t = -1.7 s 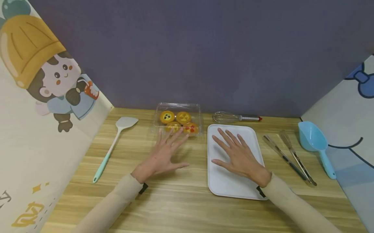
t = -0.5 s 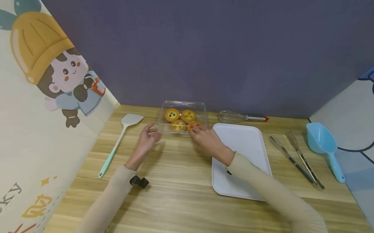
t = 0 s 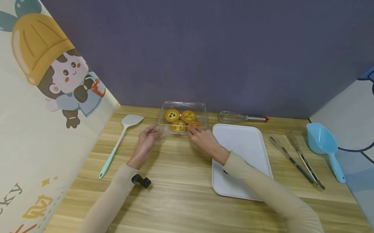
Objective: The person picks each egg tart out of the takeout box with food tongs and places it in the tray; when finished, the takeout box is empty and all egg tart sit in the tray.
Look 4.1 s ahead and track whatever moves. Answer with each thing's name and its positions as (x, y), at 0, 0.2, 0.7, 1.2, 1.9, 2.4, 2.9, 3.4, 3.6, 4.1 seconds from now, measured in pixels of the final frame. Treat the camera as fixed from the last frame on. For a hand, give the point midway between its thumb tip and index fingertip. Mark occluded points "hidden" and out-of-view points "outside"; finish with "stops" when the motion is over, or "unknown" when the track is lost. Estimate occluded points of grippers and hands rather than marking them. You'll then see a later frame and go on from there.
clear plastic takeout box: (183, 118) (183, 118) (183, 119) (182, 119) (182, 120) (183, 120) (182, 121) (182, 124) (182, 126) (180, 134)
egg tart with yellow fruit pieces: (189, 116) (189, 116) (189, 116) (189, 116) (189, 116) (189, 116) (188, 119) (188, 125) (187, 131) (186, 145)
egg tart with blueberries: (172, 116) (172, 116) (172, 116) (172, 116) (172, 116) (172, 116) (172, 118) (171, 124) (170, 130) (167, 144)
egg tart with yellow fruit pieces: (178, 126) (178, 126) (178, 126) (178, 126) (178, 126) (178, 126) (178, 130) (178, 136) (177, 144) (173, 159)
egg tart with red fruit pieces: (195, 126) (195, 126) (195, 126) (195, 126) (195, 126) (195, 126) (196, 130) (196, 137) (195, 145) (194, 161)
left hand: (159, 128) (159, 128) (159, 129) (159, 131) (158, 133) (156, 128) (158, 120) (157, 128) (156, 133) (153, 146)
right hand: (194, 134) (194, 134) (194, 133) (194, 132) (193, 131) (196, 123) (204, 116) (211, 110) (212, 109) (208, 123)

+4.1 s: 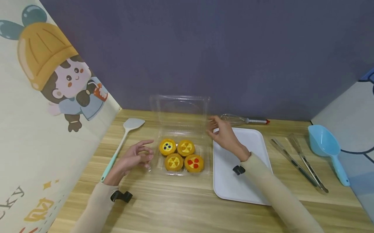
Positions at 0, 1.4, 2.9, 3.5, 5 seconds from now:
clear plastic takeout box: (181, 137) (180, 144) stops
metal food tongs: (300, 164) (300, 164) (300, 164) (297, 160) (239, 146)
right hand: (208, 125) (211, 134) (303, 155) (303, 158) (241, 148)

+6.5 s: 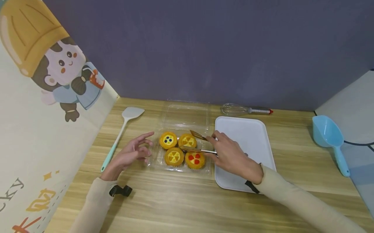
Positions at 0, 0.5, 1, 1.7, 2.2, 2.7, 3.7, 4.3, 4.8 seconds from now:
metal food tongs: (212, 147) (211, 147) (209, 146) (210, 146) (213, 145) (232, 135) (249, 133) stops
egg tart with yellow fruit pieces: (188, 142) (188, 142) (187, 141) (187, 141) (190, 138) (205, 125) (228, 125) stops
right hand: (207, 149) (207, 150) (205, 149) (206, 147) (210, 146) (228, 136) (248, 133) (248, 132) (245, 131)

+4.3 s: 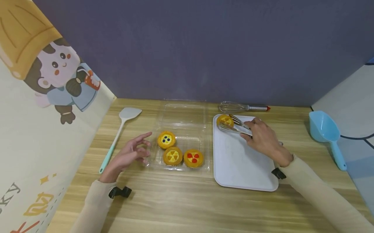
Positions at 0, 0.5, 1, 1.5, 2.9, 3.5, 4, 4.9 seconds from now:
metal food tongs: (247, 130) (245, 129) (219, 134) (193, 142) (185, 141) (184, 140) (188, 139) (237, 131)
egg tart with blueberries: (167, 140) (167, 140) (167, 140) (167, 140) (166, 140) (166, 139) (166, 137) (214, 120)
right hand: (246, 130) (243, 128) (215, 135) (189, 144) (182, 144) (182, 143) (184, 141) (235, 130)

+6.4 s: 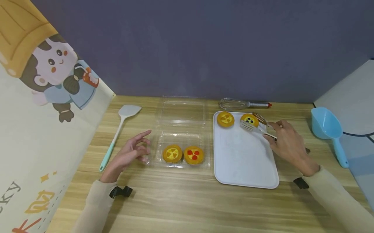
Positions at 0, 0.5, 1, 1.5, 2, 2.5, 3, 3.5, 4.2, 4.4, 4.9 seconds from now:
metal food tongs: (272, 133) (271, 133) (271, 131) (252, 128) (221, 132) (205, 144) (197, 145) (196, 143) stops
egg tart with yellow fruit pieces: (172, 153) (172, 153) (172, 153) (172, 153) (172, 153) (172, 153) (172, 151) (172, 147) (175, 142) stops
right hand: (270, 131) (270, 130) (270, 129) (249, 127) (216, 135) (199, 149) (191, 149) (189, 147) (192, 142) stops

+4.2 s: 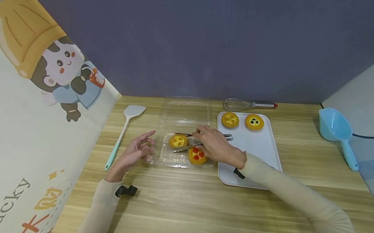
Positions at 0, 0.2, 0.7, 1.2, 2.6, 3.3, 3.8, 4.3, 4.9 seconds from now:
metal food tongs: (200, 140) (200, 141) (199, 141) (199, 141) (261, 145) (256, 147) (256, 147) (257, 148) (245, 140)
egg tart with yellow fruit pieces: (179, 142) (179, 142) (178, 142) (177, 143) (234, 135) (231, 139) stops
right hand: (196, 142) (196, 142) (195, 142) (194, 143) (256, 145) (252, 148) (252, 149) (252, 148) (238, 143)

